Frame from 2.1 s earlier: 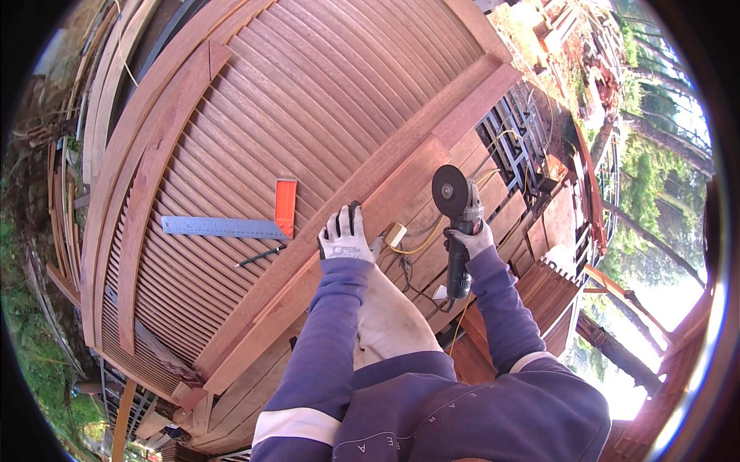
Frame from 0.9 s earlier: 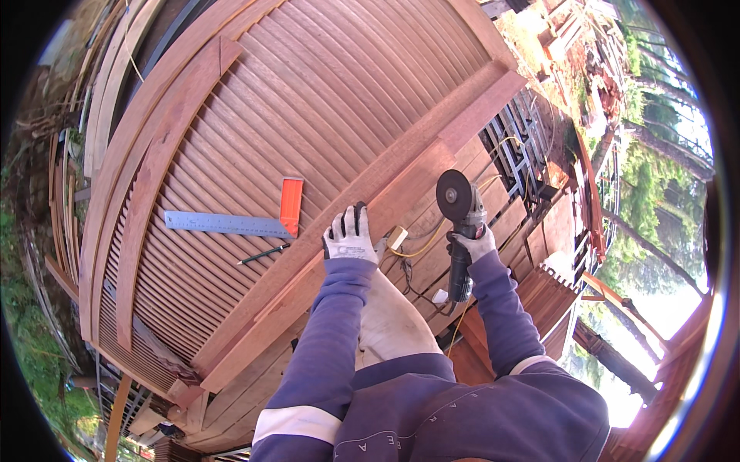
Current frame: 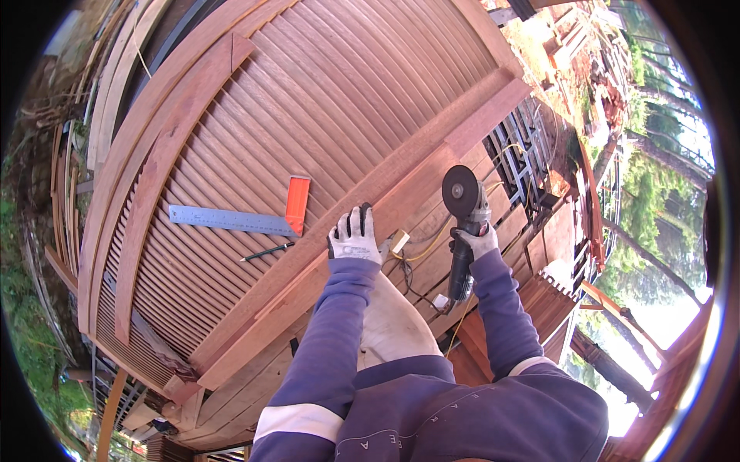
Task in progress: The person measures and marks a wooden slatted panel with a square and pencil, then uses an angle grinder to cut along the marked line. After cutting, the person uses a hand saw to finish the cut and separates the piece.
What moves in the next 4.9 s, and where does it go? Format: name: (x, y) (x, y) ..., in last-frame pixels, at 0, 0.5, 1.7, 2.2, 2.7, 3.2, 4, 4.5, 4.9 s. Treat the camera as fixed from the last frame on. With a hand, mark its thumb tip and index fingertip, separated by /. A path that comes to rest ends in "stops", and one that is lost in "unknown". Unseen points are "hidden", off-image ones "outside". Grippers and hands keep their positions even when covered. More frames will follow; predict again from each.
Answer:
black angle grinder: (467, 226) (468, 222) (470, 216) (472, 204) (472, 206) (474, 192) (470, 219) (473, 193) (472, 208)
right hand: (454, 232)/(463, 221) (456, 226)/(464, 216) (459, 221)/(466, 209) (460, 208)/(468, 196) (460, 211)/(470, 199) (463, 194)/(471, 184) (457, 223)/(467, 212) (461, 195)/(470, 183) (459, 211)/(468, 201)

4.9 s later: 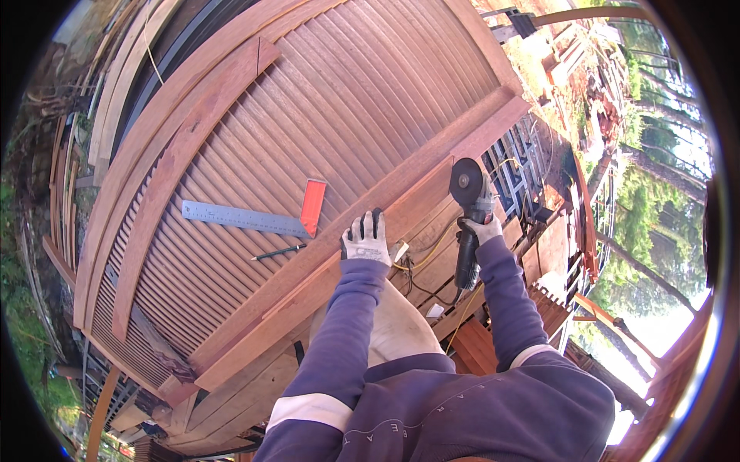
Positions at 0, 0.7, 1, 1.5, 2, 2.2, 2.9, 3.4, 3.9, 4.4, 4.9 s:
black angle grinder: (473, 217) (472, 214) (476, 201) (471, 227) (503, 274) (496, 282) (480, 247) (452, 201) stops
right hand: (461, 220)/(469, 211) (461, 217)/(470, 208) (464, 203)/(473, 195) (460, 228)/(469, 219) (502, 269)/(492, 264) (513, 276)/(486, 267) (450, 256)/(454, 252) (434, 211)/(443, 212) (425, 210)/(437, 213) (419, 242)/(430, 233) (419, 270)/(414, 258)

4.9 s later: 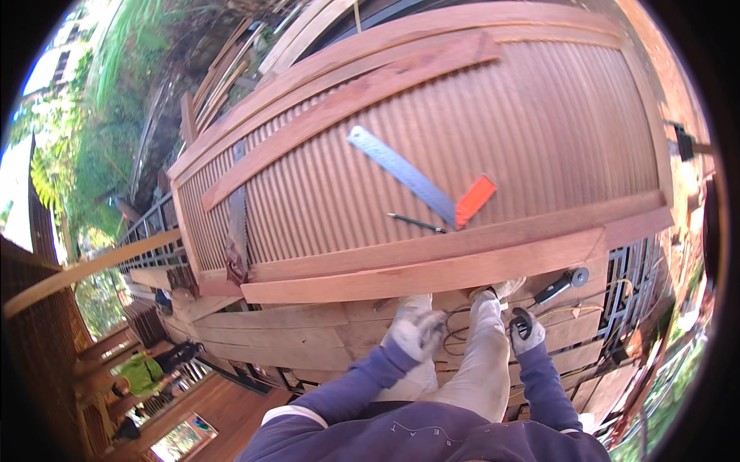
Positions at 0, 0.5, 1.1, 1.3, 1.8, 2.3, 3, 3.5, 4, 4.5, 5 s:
hand saw with reddish handle: (237, 223) (246, 213) (200, 214) (185, 233) (291, 225) (626, 270) (614, 362) (574, 343) (544, 317) (533, 319) (525, 312)
left hand: (434, 331)/(442, 312) (251, 248)/(228, 239) (184, 251)/(165, 244) (169, 252)/(151, 242) (347, 237)/(344, 215) (591, 330)/(600, 317) (528, 272)/(535, 225) (466, 271)/(471, 233) (505, 267)/(509, 220) (530, 259)/(528, 212) (528, 260)/(535, 217)
right hand: (513, 325)/(516, 312) (447, 329)/(446, 315) (456, 291)/(454, 291) (452, 281)/(448, 285) (403, 350)/(415, 328) (520, 370)/(536, 350) (549, 400)/(573, 398) (509, 396)/(532, 387) (476, 366)/(496, 359) (469, 369)/(492, 366) (460, 363)/(483, 359)

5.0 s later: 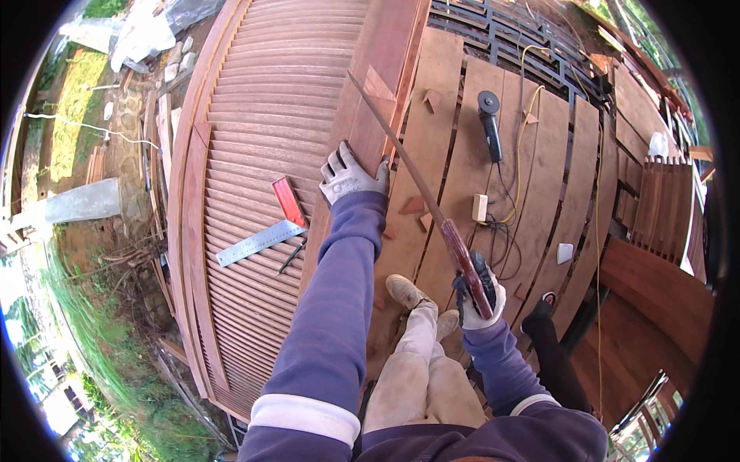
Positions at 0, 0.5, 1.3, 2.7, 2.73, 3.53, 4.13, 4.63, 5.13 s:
hand saw with reddish handle: (421, 187) (418, 214) (409, 203) (394, 135) (393, 134) (384, 124) (381, 137) stops
left hand: (384, 162)/(337, 142) (372, 159)/(332, 140) (368, 159)/(323, 143) (385, 159)/(341, 142) (384, 160)/(340, 143) (383, 166)/(339, 148) (364, 168)/(324, 152) (367, 164)/(327, 147) (366, 162)/(325, 143)
right hand: (458, 286)/(470, 256) (444, 279)/(450, 250) (434, 290)/(437, 282) (436, 226)/(437, 223) (438, 232)/(439, 230) (433, 222)/(432, 219) (399, 220)/(405, 214) (400, 215)/(407, 211) (400, 212)/(404, 205)

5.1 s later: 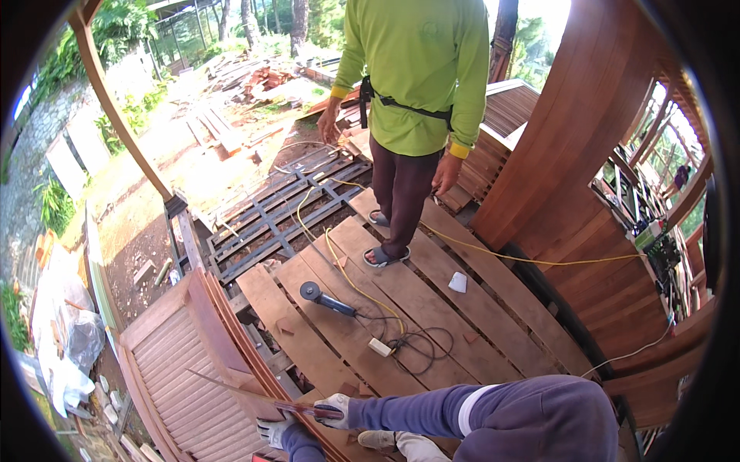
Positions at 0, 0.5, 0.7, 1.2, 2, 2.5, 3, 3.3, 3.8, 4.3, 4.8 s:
hand saw with reddish handle: (266, 400) (264, 399) (267, 399) (269, 400) (283, 394) (264, 388) (298, 398) (263, 389) (292, 396) (323, 398) (280, 393)
right hand: (320, 422)/(319, 416) (318, 421)/(316, 415) (320, 423)/(317, 416) (328, 421)/(326, 415) (354, 413)/(352, 412) (339, 407)/(336, 407) (370, 413)/(362, 412) (337, 412)/(337, 410) (360, 413)/(360, 412) (379, 415)/(378, 414) (353, 413)/(351, 412)

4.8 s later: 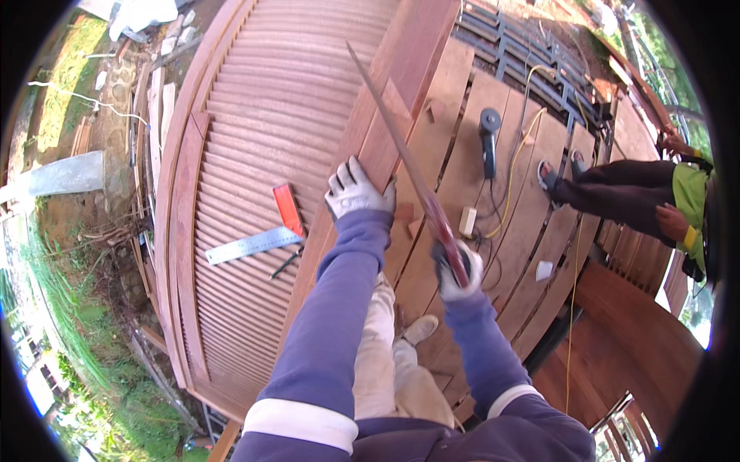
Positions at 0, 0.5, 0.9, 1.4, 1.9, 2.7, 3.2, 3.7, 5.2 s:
hand saw with reddish handle: (409, 164) (407, 146) (409, 147) (425, 217) (431, 214) (431, 224) (406, 165) (407, 160) (279, 91)
left hand: (390, 188)/(350, 164) (394, 183)/(354, 159) (393, 181)/(353, 156) (389, 185)/(349, 159) (394, 186)/(353, 160) (388, 188)/(348, 161) (385, 187)/(346, 161) (384, 182)/(346, 157) (410, 203)/(375, 180)
right hand: (443, 268)/(443, 266) (440, 255)/(439, 254) (441, 252)/(440, 252) (446, 298)/(445, 295) (449, 293)/(449, 289) (449, 294)/(448, 284) (433, 267)/(436, 257) (434, 262)/(437, 255) (328, 150)/(317, 129)

